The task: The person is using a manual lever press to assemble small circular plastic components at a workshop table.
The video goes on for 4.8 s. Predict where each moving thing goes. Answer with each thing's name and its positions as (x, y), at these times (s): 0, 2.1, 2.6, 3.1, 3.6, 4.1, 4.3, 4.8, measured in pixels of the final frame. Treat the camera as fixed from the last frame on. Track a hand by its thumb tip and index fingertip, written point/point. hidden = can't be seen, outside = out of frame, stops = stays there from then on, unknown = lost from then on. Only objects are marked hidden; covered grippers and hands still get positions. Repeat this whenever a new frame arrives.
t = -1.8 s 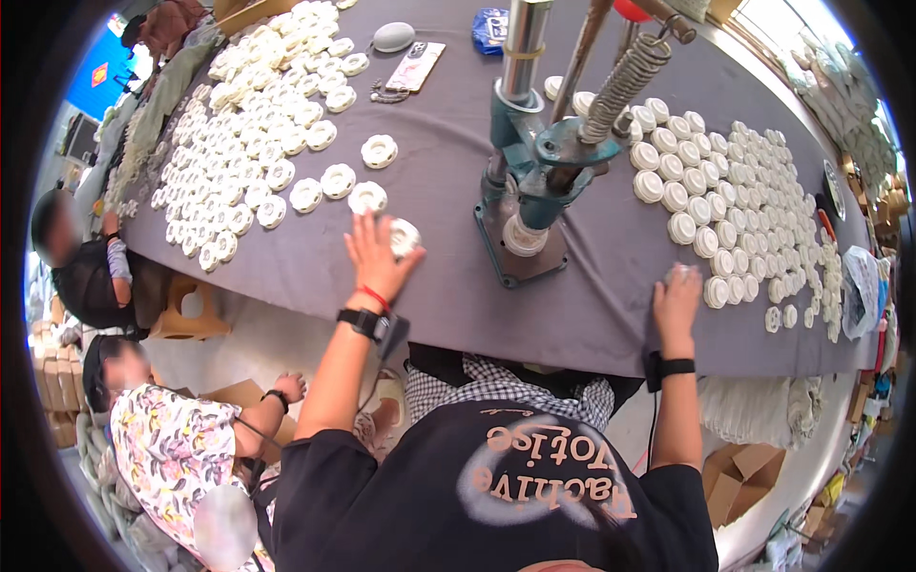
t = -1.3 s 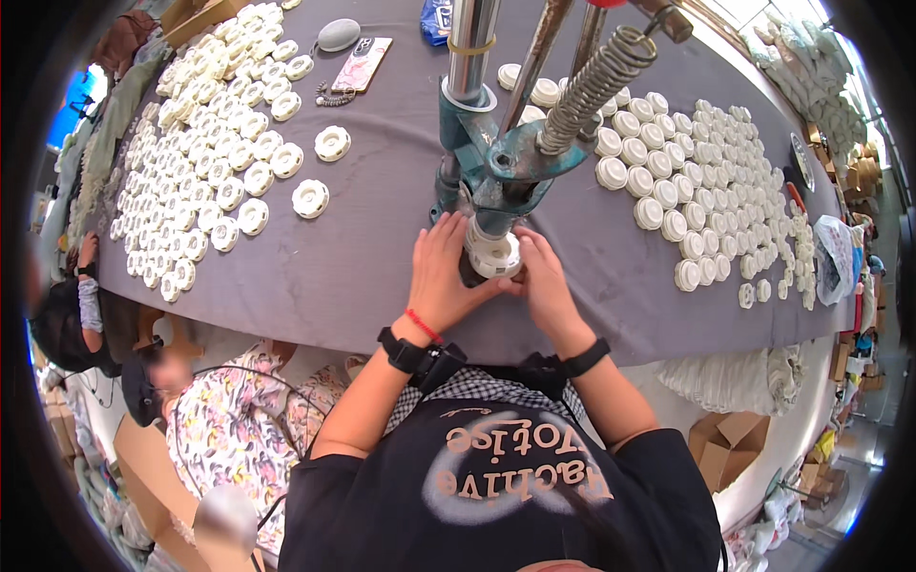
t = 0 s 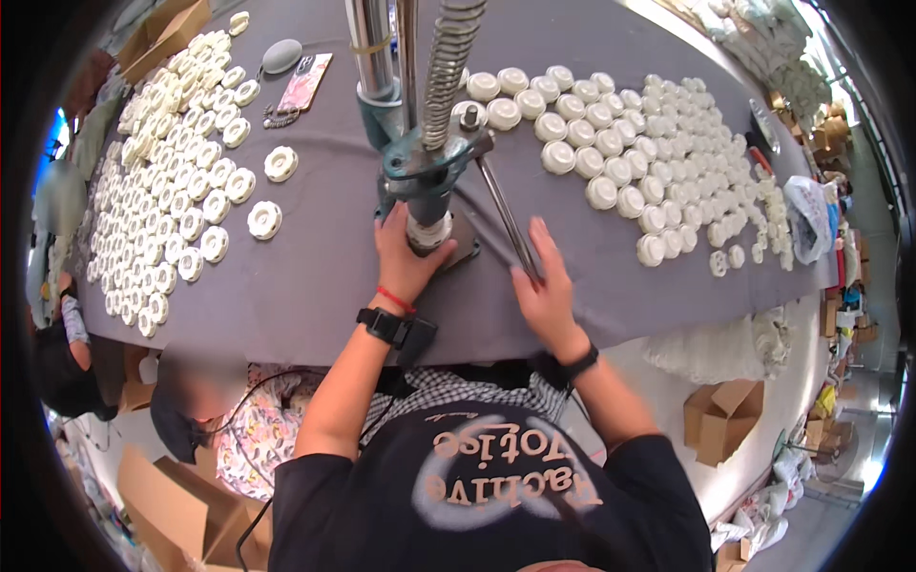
press lever with red knob: (511, 222) (497, 18) (555, 187) (522, 212) (477, 35) stops
white round plastic component: (428, 233) (429, 226) (423, 233) (429, 222) (328, 246) (319, 245) stops
white round plastic component: hidden hidden hidden hidden (467, 66) (480, 85) (514, 119) (489, 109)
left hand: (456, 250)/(411, 193) (456, 242)/(433, 203) (462, 244)/(424, 211) (456, 236)/(419, 192) (361, 268)/(306, 237) (358, 266)/(310, 241) (355, 264)/(310, 238) (427, 295)/(388, 250)
right hand: (522, 271)/(534, 233) outside (614, 204)/(612, 111) (543, 267)/(551, 234) (455, 68)/(481, 47) (465, 91)/(488, 73) (495, 126)/(520, 107) (555, 67)/(588, 59)

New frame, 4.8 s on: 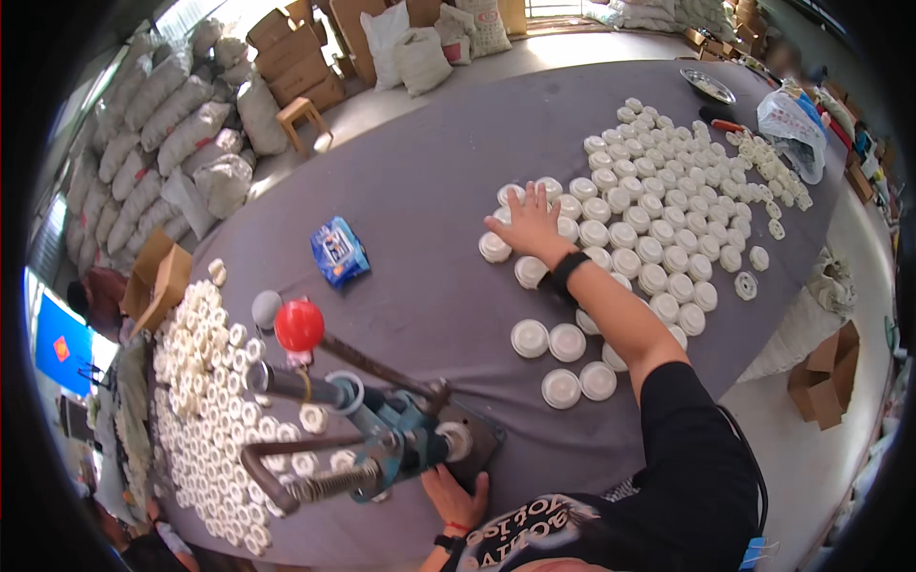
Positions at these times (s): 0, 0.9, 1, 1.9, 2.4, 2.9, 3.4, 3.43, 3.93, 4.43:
white round plastic component: (495, 246) (495, 246) (495, 246) (529, 350) (500, 435) (477, 449) stops
left hand: (485, 479)/(435, 459) (483, 472)/(436, 454) (484, 471)/(437, 453) (476, 429)/(434, 408) (505, 484)/(442, 452) (493, 459)/(449, 435) (486, 462)/(446, 431) (485, 463)/(446, 432) (493, 457)/(442, 432) (493, 455)/(447, 438)
right hand: (492, 223)/(517, 189) (500, 312)/(511, 280) (506, 327)/(516, 289) (521, 368)/(509, 341) (494, 431)/(492, 422) (494, 430)/(487, 430) unknown

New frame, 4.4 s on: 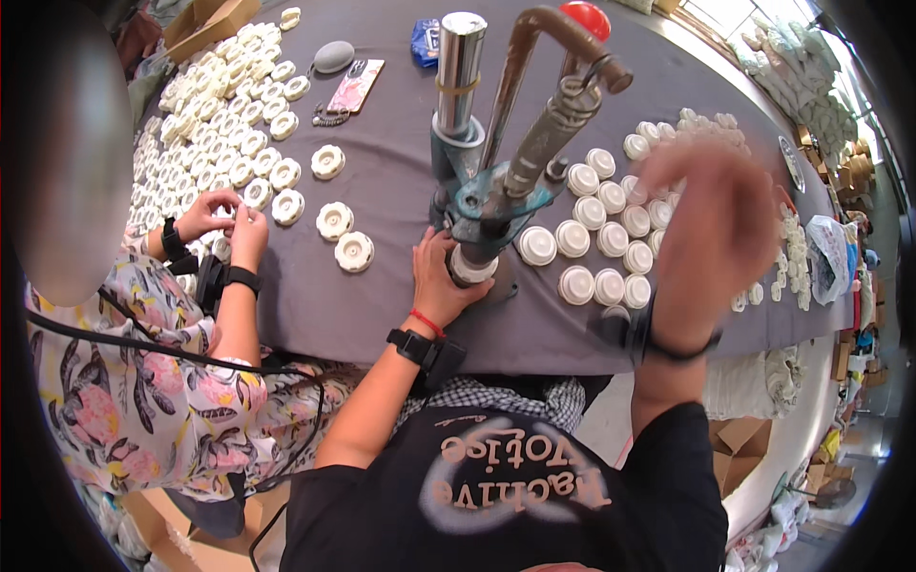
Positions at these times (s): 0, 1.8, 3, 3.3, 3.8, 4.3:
press lever with red knob: (568, 79) (568, 79) (588, 199) (533, 261) (540, 102) (538, 97)
white round plastic component: (353, 252) (353, 252) (353, 252) (353, 252) (353, 252) (285, 246)
white round plastic component: (474, 267) (530, 249) (459, 258) (467, 252) (466, 246) (324, 236)
white round plastic component: hidden hidden (566, 267) (566, 267) (566, 267) (526, 294)
left hand: (485, 283)/(453, 241) (469, 307)/(444, 252) (475, 279)/(460, 230) (486, 280)/(468, 223) (479, 260)/(454, 222) (365, 251)/(334, 228)
right hand: (708, 190)/(683, 166) (534, 247)/(534, 230) (644, 202)/(623, 106) (525, 285)/(552, 244) (628, 112)/(607, 65) (523, 306)/(529, 277)

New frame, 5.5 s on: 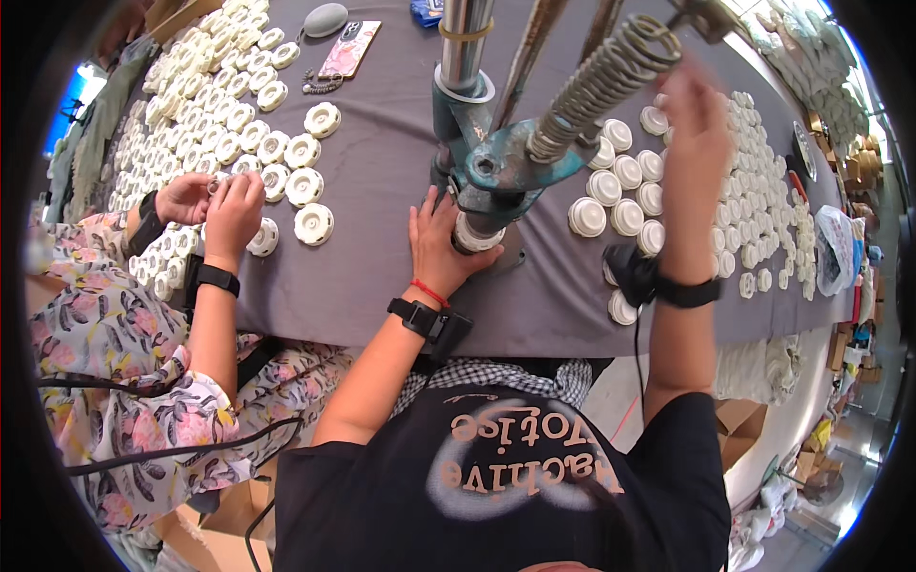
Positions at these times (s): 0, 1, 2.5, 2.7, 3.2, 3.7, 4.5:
press lever with red knob: (604, 36) (561, 229) (571, 66) (571, 66) (574, 57) (621, 158) (601, 123)
white round plastic component: (478, 236) (480, 229) (344, 235) stops
white round plastic component: (623, 307) (623, 307) (488, 248) (476, 227) (472, 226) (471, 227) (471, 208)
left hand: (496, 253)/(470, 203) (493, 260)/(471, 187) (495, 275)/(477, 228) (488, 237)/(461, 197) (504, 235)/(476, 192) (486, 248)/(483, 193) (493, 228)/(459, 165)
right hand: (656, 81)/(652, 69) (560, 279)/(584, 241) (515, 236)/(492, 239) (506, 201)/(495, 202) (671, 12)/(668, 3) (676, 146)/(665, 56) (701, 176)/(687, 120)

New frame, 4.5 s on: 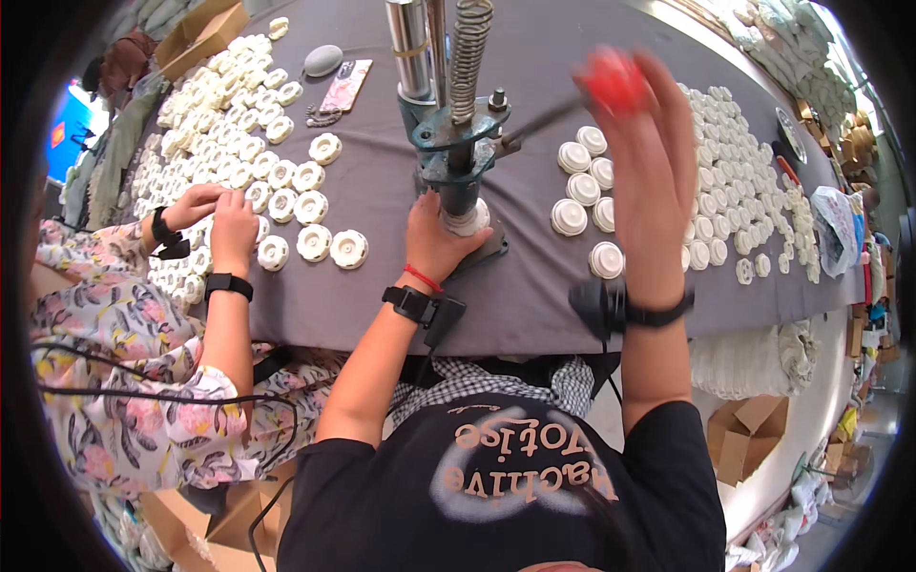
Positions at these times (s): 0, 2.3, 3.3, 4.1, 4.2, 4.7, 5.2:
press lever with red knob: (561, 112) (530, 206) (514, 36) (514, 36) (524, 25) (556, 233) (562, 76)
white round plastic component: (464, 219) (362, 191) stops
white round plastic component: (607, 260) (463, 221) (358, 238) stops
white round plastic component: hidden (609, 254) (520, 273) (470, 229) (474, 227) (471, 233) (464, 217)
white round plastic component: hidden hidden (633, 260) (633, 260) (633, 260) (633, 260) (612, 263)
left hand: (485, 235)/(449, 179) (485, 240)/(450, 194) (493, 292)/(461, 236) (483, 247)/(469, 200) (482, 248)/(477, 203) (475, 255)/(474, 203) (487, 231)/(467, 198)
right hand: (647, 128)/(627, 87) (539, 252)/(552, 211) (541, 246)/(508, 249) outside outside (554, 282)/(570, 225) (649, 191)/(648, 124)

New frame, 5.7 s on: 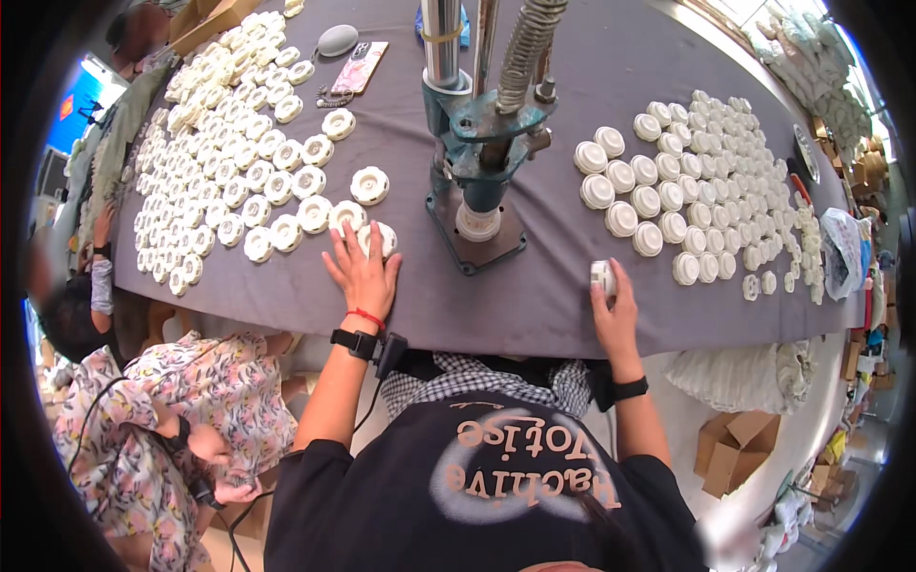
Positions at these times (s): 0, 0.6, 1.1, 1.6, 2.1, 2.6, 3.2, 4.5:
press lever with red knob: (545, 57) (545, 57) (548, 12) (552, 23) (566, 217) (566, 245) (568, 248) (572, 39)
white round plastic component: (603, 279) (481, 221) (483, 222) (483, 220) (483, 217) (481, 243) (482, 240) (385, 206)
left hand: (394, 254)/(366, 224) (502, 233)/(478, 198) (504, 236)/(479, 193) (508, 231)/(468, 197) (517, 236)/(463, 185) (506, 260)/(465, 214) (508, 260)/(469, 209) (501, 280)/(475, 220)
right hand: (598, 286)/(611, 260) (509, 205)/(493, 216) outside outside (575, 268)/(592, 211) (562, 331)/(547, 318) (587, 294)/(593, 267) (516, 231)/(503, 226)

